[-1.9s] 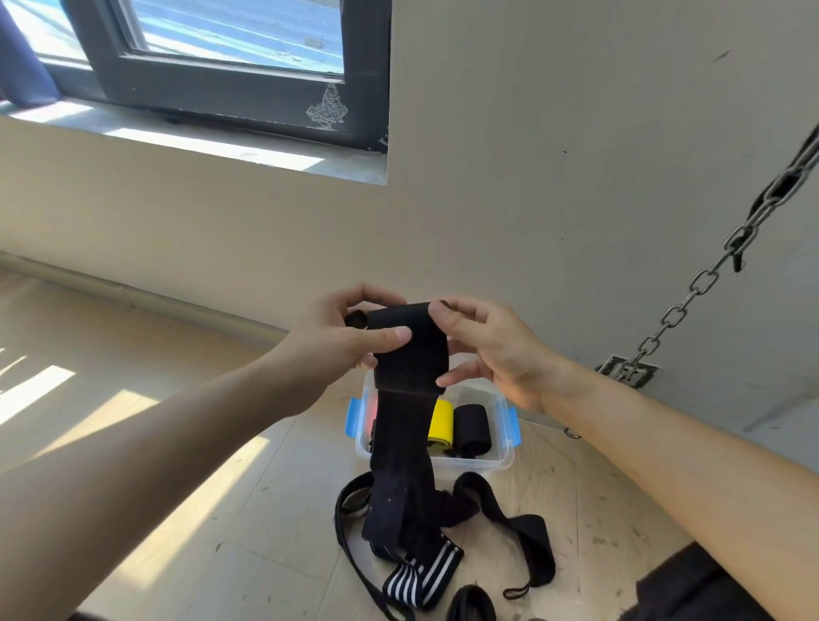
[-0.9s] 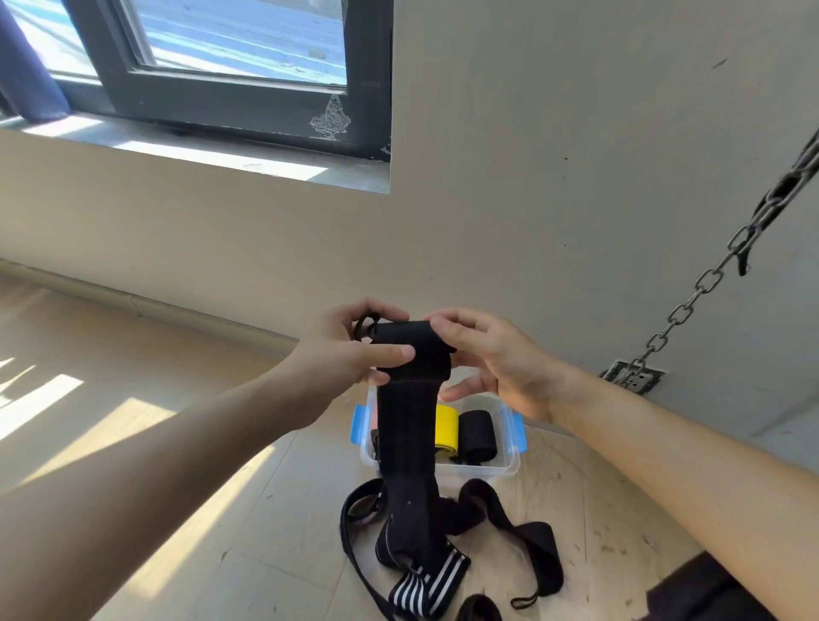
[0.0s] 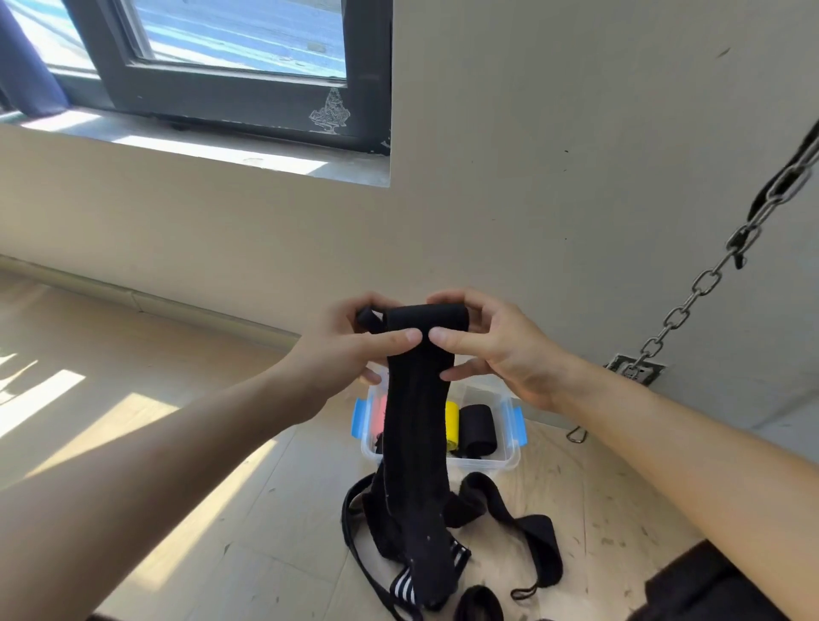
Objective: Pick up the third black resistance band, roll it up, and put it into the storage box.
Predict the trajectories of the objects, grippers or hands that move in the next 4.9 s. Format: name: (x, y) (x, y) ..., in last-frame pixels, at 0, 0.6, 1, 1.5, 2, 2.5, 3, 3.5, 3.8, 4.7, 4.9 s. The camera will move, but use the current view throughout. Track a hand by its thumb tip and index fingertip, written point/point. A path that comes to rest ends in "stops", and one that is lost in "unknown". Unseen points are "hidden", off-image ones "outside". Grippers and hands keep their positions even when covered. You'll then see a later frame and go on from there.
black band with white logo label: (418, 384) (422, 384) (419, 385) (427, 381) (421, 380) (417, 374) (414, 374) (421, 368) (419, 360) (424, 355) (421, 361)
left hand: (415, 334)/(409, 322) (418, 327)/(418, 331) (421, 339)/(409, 326) (413, 350)/(404, 308) (416, 328)/(411, 333) (413, 347)/(409, 301) (415, 321)/(417, 325) (414, 339)/(416, 302) (412, 323)/(414, 318) (411, 316)/(413, 311) (415, 311)/(422, 310)
right hand: (432, 333)/(426, 308) (434, 332)/(428, 310) (432, 349)/(424, 312) (435, 316)/(417, 321) (431, 354)/(420, 300) (437, 312)/(413, 321) (435, 345)/(420, 302) (436, 311)/(413, 323) (439, 333)/(422, 305) (447, 326)/(429, 298) (442, 343)/(433, 295)

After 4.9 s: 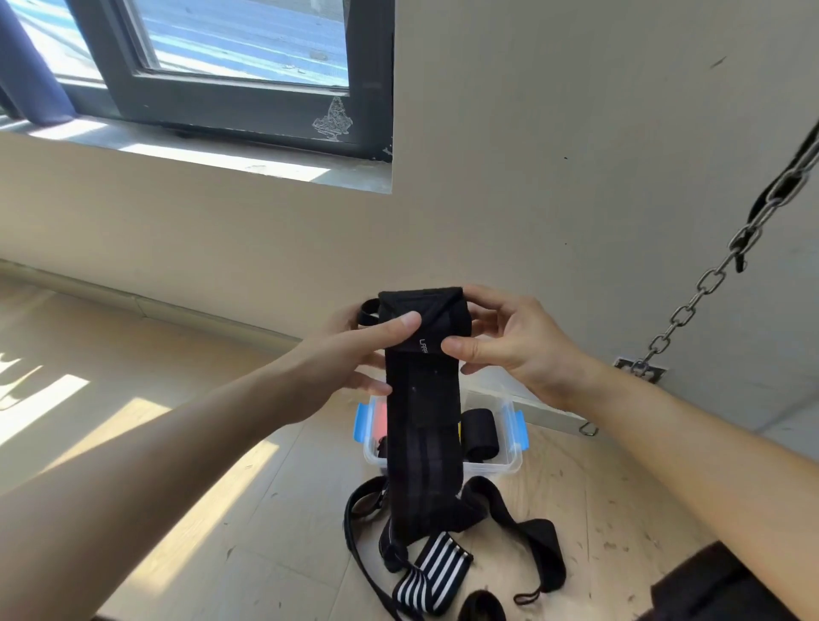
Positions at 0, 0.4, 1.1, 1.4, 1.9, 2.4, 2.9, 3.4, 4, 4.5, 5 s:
black band with white logo label: (424, 365) (420, 364) (420, 365) (422, 361) (428, 351) (417, 355) (430, 354) (416, 351) (429, 344) (421, 345) (428, 339)
left hand: (417, 316)/(425, 315) (412, 331)/(413, 306) (416, 320)/(426, 317) (417, 331)/(422, 315) (421, 340)/(419, 328) (417, 335)/(417, 311) (427, 338)/(426, 321) (413, 332)/(411, 304) (422, 340)/(432, 325) (414, 334)/(417, 313) (420, 378)/(420, 316)
right hand: (445, 347)/(435, 299) (445, 319)/(427, 308) (445, 361)/(433, 295) (441, 341)/(435, 284) (445, 331)/(436, 291) (432, 346)/(419, 309) (446, 339)/(434, 298) (435, 343)/(425, 302) (449, 329)/(439, 292) (435, 353)/(428, 304) (443, 331)/(431, 308)

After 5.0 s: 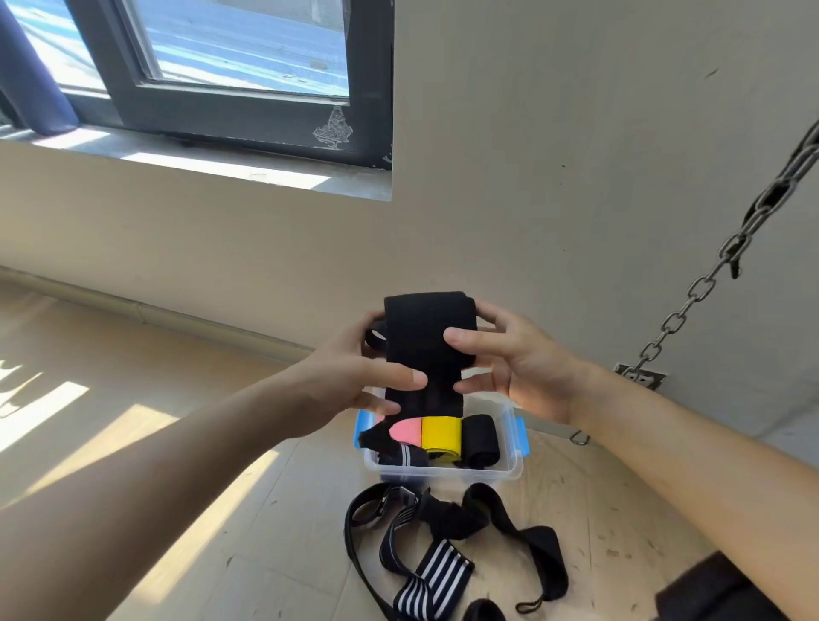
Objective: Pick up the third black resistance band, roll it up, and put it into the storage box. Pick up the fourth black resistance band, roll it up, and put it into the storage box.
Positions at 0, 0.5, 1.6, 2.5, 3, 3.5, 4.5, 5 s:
black band with white logo label: (427, 346) (423, 358) (455, 422) (466, 453) (468, 458) (469, 458) (461, 459) (461, 459)
black band with white stripes: (433, 581) (433, 581) (433, 581) (433, 581) (433, 581) (433, 581) (431, 595) (423, 598)
plain black band with thumb loop: (513, 530) (513, 530) (513, 530) (513, 530) (513, 530) (513, 530) (468, 530) (506, 543)
narrow black strap with loop: (351, 548) (351, 548) (351, 548) (351, 548) (351, 548) (351, 548) (378, 580) (353, 572)
left hand: (421, 385)/(420, 323) (418, 374)/(413, 332) (462, 443)/(451, 409) (465, 459)/(465, 439) (467, 453)/(464, 444) (470, 455)/(468, 444) (427, 537)/(428, 521) (369, 519)/(368, 510)
right hand: (443, 338)/(431, 315) (446, 362)/(428, 320) (490, 457)/(500, 416) (490, 473)/(512, 423) (490, 474)/(512, 423) (491, 473)/(513, 423) (456, 546)/(465, 546) (495, 548)/(499, 544)

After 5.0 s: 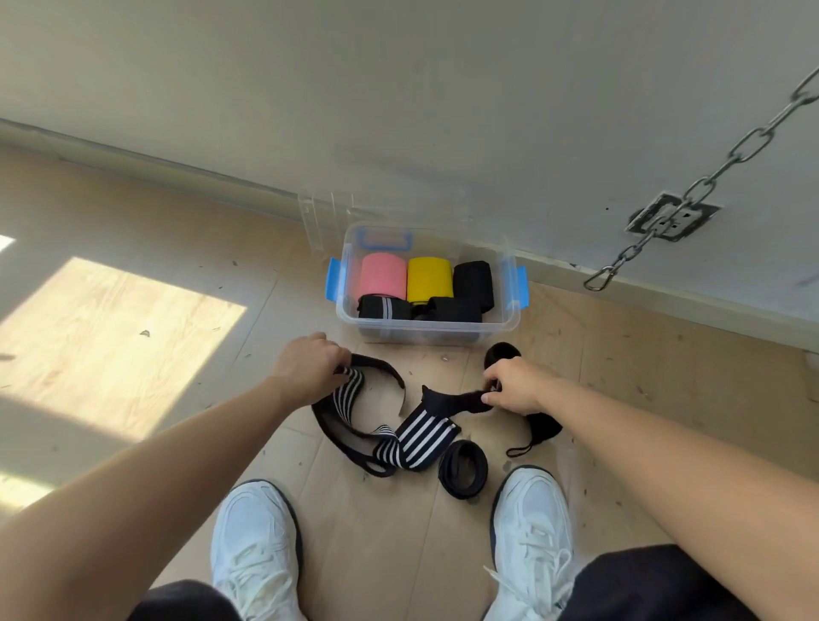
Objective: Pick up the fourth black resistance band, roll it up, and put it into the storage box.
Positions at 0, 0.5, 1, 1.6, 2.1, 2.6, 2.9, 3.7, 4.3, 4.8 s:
black band with white stripes: (404, 439) (406, 438) (405, 447) (405, 447) (387, 396) (405, 432) (405, 432) (416, 419) (373, 414) (367, 369)
plain black band with thumb loop: (493, 391) (490, 386) (498, 374) (500, 380) (483, 388) (494, 370) (479, 370) (467, 380) (466, 389) (482, 336)
narrow black strap with loop: (325, 423) (301, 429) (299, 455) (274, 441) stops
left hand: (347, 371)/(347, 362) (348, 369)/(343, 348) (364, 412)/(348, 402) (335, 422)/(354, 391) (378, 362)/(369, 373) (392, 297)/(395, 296) (370, 367)/(375, 362) (373, 460)/(372, 452) (393, 364)/(383, 383) (352, 313)/(359, 322)
right hand: (481, 396)/(486, 393) (490, 389)/(473, 386) (456, 415)/(437, 406) (451, 377)/(446, 378) (427, 342)/(434, 349) (441, 309)/(460, 315) (458, 339)/(470, 349) (450, 359)/(452, 356) (440, 379)/(398, 330) (455, 279)/(452, 289)

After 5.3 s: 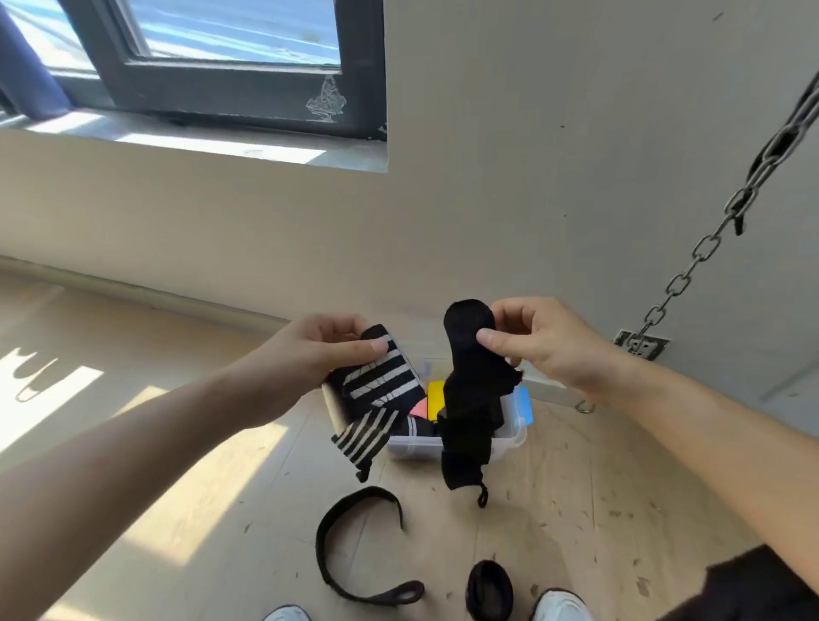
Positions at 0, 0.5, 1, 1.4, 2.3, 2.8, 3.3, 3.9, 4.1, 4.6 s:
black band with white stripes: (377, 391) (406, 380) (399, 399) (388, 353) (403, 339) (386, 347) (379, 351) (430, 376) (439, 397) (429, 443)
plain black band with thumb loop: (473, 391) (460, 418) (451, 416) (464, 413) (429, 434) (427, 405) (421, 417) (461, 432) (470, 446) (483, 466)
left hand: (382, 350)/(380, 359) (396, 390)/(377, 389) (399, 360)/(411, 356) (381, 356)/(379, 334) (416, 370)/(422, 338) (409, 358)/(407, 329) (412, 342)/(416, 345) (415, 347)/(414, 392) (399, 358)/(398, 364) (397, 452)/(386, 448)
right hand: (477, 334)/(479, 345) (459, 336)/(442, 340) (452, 386)/(447, 392) (467, 341)/(471, 351) (442, 363)/(432, 345) (455, 334)/(460, 322) (433, 362)/(449, 345) (449, 344)/(452, 350) (445, 361)/(446, 359) (487, 364)/(496, 369)

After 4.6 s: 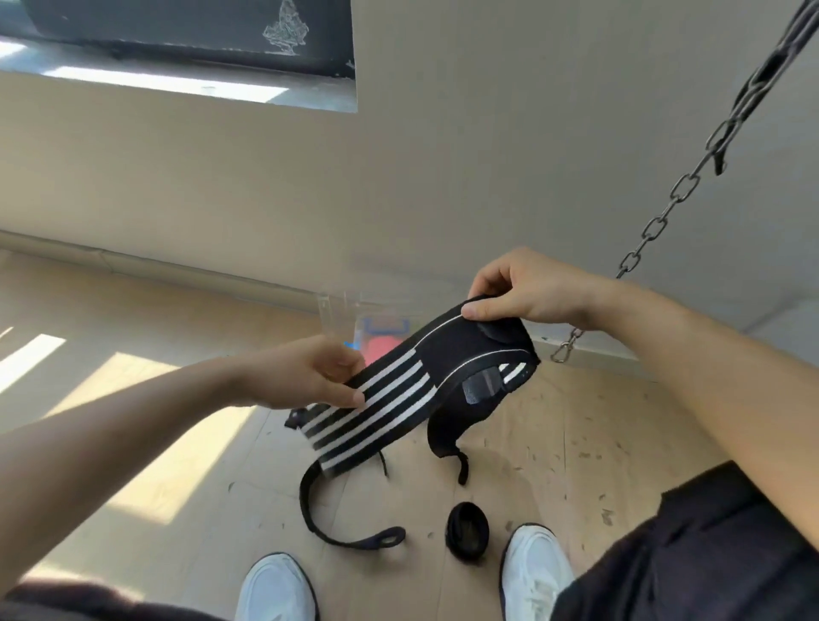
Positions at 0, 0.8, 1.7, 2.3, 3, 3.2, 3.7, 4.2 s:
black band with white stripes: (403, 391) (416, 310) (405, 332) (395, 331) (396, 293) (391, 301) (386, 304) (377, 310)
plain black band with thumb loop: (458, 412) (406, 436) (398, 439) (398, 442) (405, 445) (400, 446) (394, 435) (387, 438)
left hand: (372, 402)/(362, 400) (390, 337)/(398, 318) (379, 275)/(355, 275) (375, 258)/(383, 245) (378, 201)/(379, 202) (376, 217)/(375, 209) (364, 217)/(366, 210) (364, 237)/(364, 226)
right hand: (463, 313)/(472, 318) (428, 292)/(418, 285) (418, 291)/(414, 290) (407, 239)/(397, 254) (397, 203)/(391, 184) (402, 196)/(396, 204) (386, 213)/(376, 212) (382, 227)/(375, 201)

